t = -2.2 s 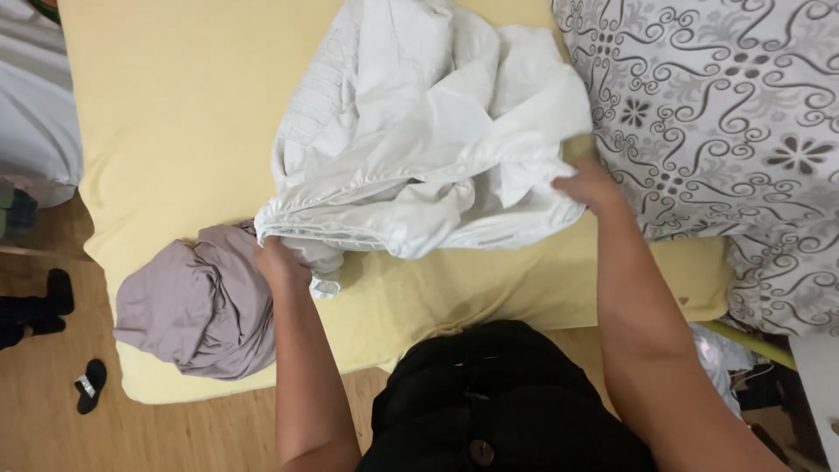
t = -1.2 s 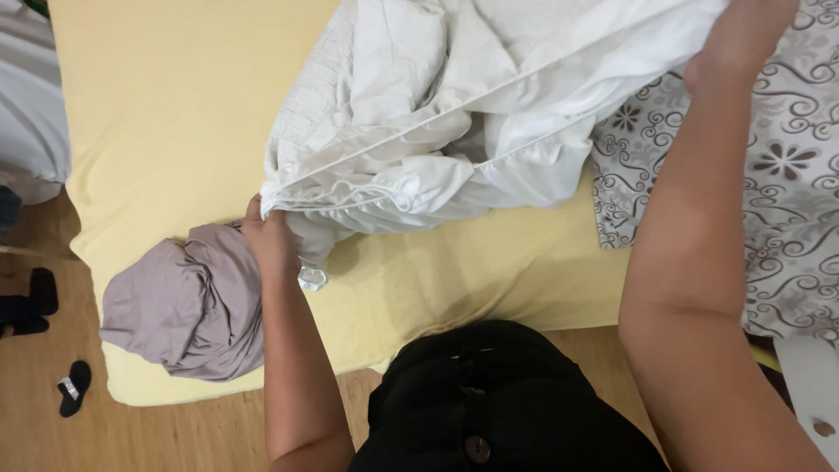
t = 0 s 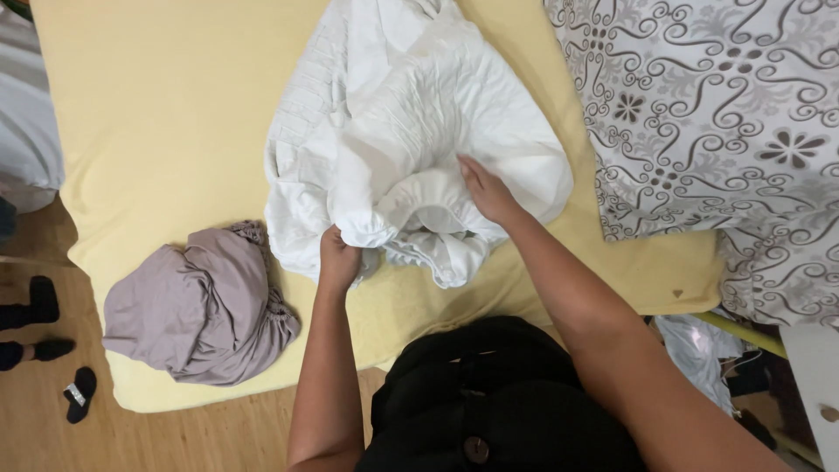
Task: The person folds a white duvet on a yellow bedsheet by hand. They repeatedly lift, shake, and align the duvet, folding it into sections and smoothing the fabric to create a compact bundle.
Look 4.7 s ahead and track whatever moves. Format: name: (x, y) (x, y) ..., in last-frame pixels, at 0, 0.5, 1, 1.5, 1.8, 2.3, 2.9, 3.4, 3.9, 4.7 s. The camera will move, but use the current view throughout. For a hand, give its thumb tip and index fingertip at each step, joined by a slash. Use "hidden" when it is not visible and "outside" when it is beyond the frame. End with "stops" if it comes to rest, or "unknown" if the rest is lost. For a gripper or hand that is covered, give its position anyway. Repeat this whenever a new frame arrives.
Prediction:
white duvet with elastic edge: (409, 144) (399, 152) (407, 156) (432, 132) (415, 139) (432, 133) (424, 141) (409, 150) (412, 144) (413, 138)
left hand: (366, 230)/(370, 223) (370, 250)/(372, 243) (369, 243)/(362, 214) (332, 234)/(321, 209) (295, 240)/(280, 213) (287, 234)/(267, 207) (331, 251)/(317, 220) (294, 239)/(267, 209) (300, 231)/(273, 197) (282, 232)/(250, 204)
right hand: (462, 183)/(455, 171) (445, 202)/(462, 195) (589, 52)/(573, 52) (488, 178)/(481, 167) (477, 221)/(473, 187) (586, 146)/(613, 114) (482, 202)/(483, 191) (591, 31)/(542, 8) unknown

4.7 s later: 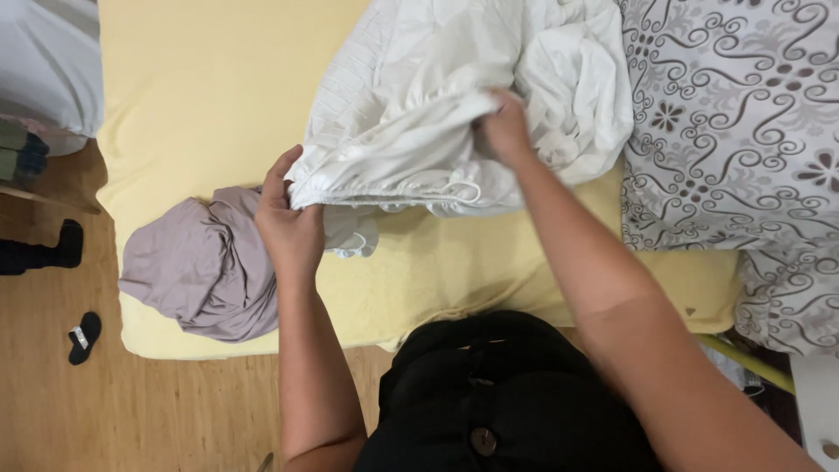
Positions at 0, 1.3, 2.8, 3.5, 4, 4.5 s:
white duvet with elastic edge: (461, 108) (466, 119) (481, 111) (475, 123) (469, 129) (460, 122)
left hand: (325, 179)/(298, 147) (415, 193)/(425, 140) (334, 144)/(306, 88) (389, 214)/(406, 166) (417, 250)/(412, 231) (406, 232)/(394, 220)
right hand: (480, 111)/(473, 88) (586, 81)/(592, 72) (591, 55)/(626, 33) (530, 188)/(530, 179) (547, 119)/(543, 118) (533, 163)/(528, 140)

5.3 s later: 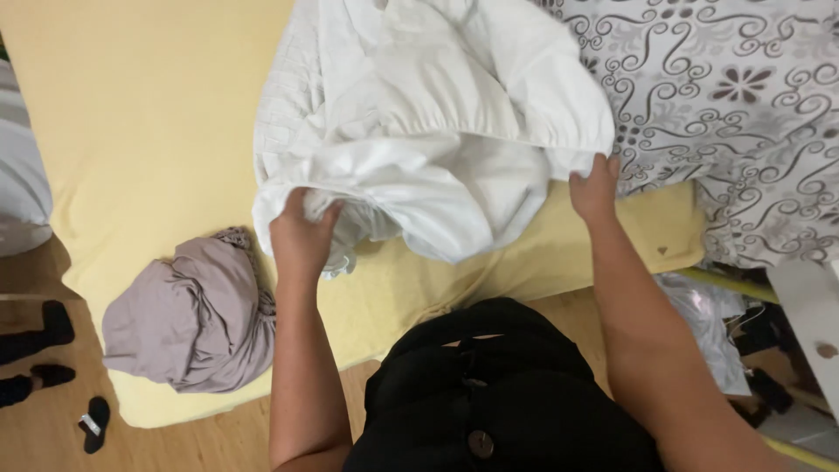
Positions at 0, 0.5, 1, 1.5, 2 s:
white duvet with elastic edge: (422, 128) (410, 143) (383, 137) (392, 133) (399, 112)
left hand: (335, 199)/(302, 184) (360, 237)/(332, 214) (334, 274)/(315, 253) (334, 265)/(318, 238) (369, 243)/(356, 221)
right hand: (573, 173)/(592, 157) (500, 209)/(477, 211) (459, 113)/(456, 98) (465, 179)/(480, 172) outside/(524, 11)

